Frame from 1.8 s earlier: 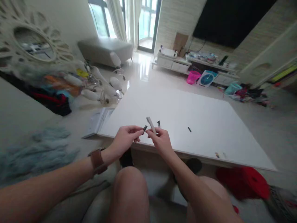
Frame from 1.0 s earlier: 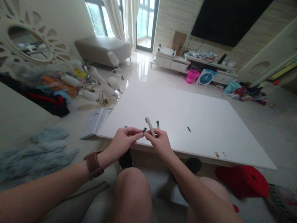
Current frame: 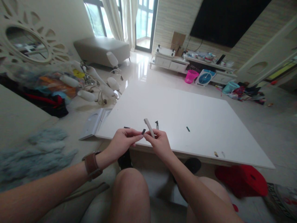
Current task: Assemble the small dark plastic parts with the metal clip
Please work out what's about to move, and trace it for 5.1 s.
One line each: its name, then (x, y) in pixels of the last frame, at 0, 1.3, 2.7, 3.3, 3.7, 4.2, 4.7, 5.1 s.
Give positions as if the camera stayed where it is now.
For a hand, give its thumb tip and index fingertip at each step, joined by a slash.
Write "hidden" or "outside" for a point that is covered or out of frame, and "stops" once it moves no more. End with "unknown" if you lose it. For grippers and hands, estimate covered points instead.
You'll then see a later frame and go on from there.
beige toothbrush: (150, 128) (150, 128) (150, 127) (162, 125) (164, 130) (167, 136) stops
small black razor cartridge: (143, 131) (143, 131) (141, 130) (135, 132) (137, 134) (139, 141) (158, 130) (195, 125)
left hand: (145, 136)/(144, 136) (145, 136)/(144, 136) (145, 136)/(142, 136) (141, 134)/(139, 133) (143, 137)/(142, 135) (143, 142)/(141, 137) (149, 168)/(149, 167) (146, 206)/(146, 197)
right hand: (144, 134)/(144, 138) (144, 135)/(144, 139) (143, 134)/(144, 137) (163, 128)/(162, 127) (166, 132)/(165, 132) (146, 131)/(145, 136) (160, 130)/(161, 129) (194, 124)/(196, 125)

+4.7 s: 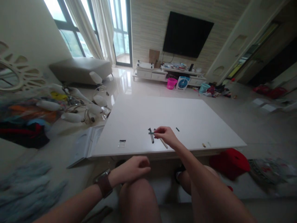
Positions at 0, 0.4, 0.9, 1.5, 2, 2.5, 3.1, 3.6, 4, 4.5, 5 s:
small black razor cartridge: (151, 133) (179, 123) (182, 135) stops
small black razor cartridge: (123, 141) (123, 141) (123, 141) (123, 141) (123, 141) (120, 141) (121, 141) (121, 141) (140, 132) hidden hidden
metal and black razor handle: (152, 136) (152, 136) (152, 136) (152, 136) (152, 136) (152, 136) (152, 136) (152, 136) (150, 135) (147, 132) (146, 131)
left hand: (150, 169)/(150, 169) (153, 201)/(153, 196) (156, 191)/(149, 194) (154, 182)/(145, 186) (153, 182)/(145, 183) (152, 183)/(146, 180) (151, 183)/(145, 180) (151, 184)/(146, 180) (153, 183)/(145, 182) (153, 183)/(145, 182) (143, 143)/(145, 144)
right hand: (153, 135)/(154, 134) (180, 124)/(182, 124) (183, 136)/(184, 136) (171, 133)/(170, 133) (127, 142)/(126, 143) (123, 141)/(122, 141) (124, 141)/(124, 142) (124, 141)/(123, 141) (141, 132)/(141, 132) (152, 136)/(151, 134) (151, 132)/(149, 133)

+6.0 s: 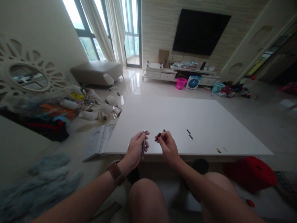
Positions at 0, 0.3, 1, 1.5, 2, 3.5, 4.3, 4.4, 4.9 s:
metal and black razor handle: (143, 146) (150, 142) (157, 140) (157, 141) (149, 140) (156, 150) (156, 150) (156, 150) (157, 145)
left hand: (147, 133)/(149, 134) (153, 135)/(154, 141) (155, 140)/(157, 145) (154, 139)/(156, 146) (156, 138)/(154, 140) (156, 140)/(157, 150) (157, 141)/(159, 149) (158, 141)/(159, 149) (159, 142)/(156, 151)
right hand: (159, 137)/(160, 139) (161, 133)/(164, 136) (160, 135)/(164, 135) (161, 135)/(161, 130) (156, 141)/(159, 140) (160, 139)/(164, 140) (163, 139)/(162, 137) (163, 140)/(160, 136) (162, 140)/(157, 136)

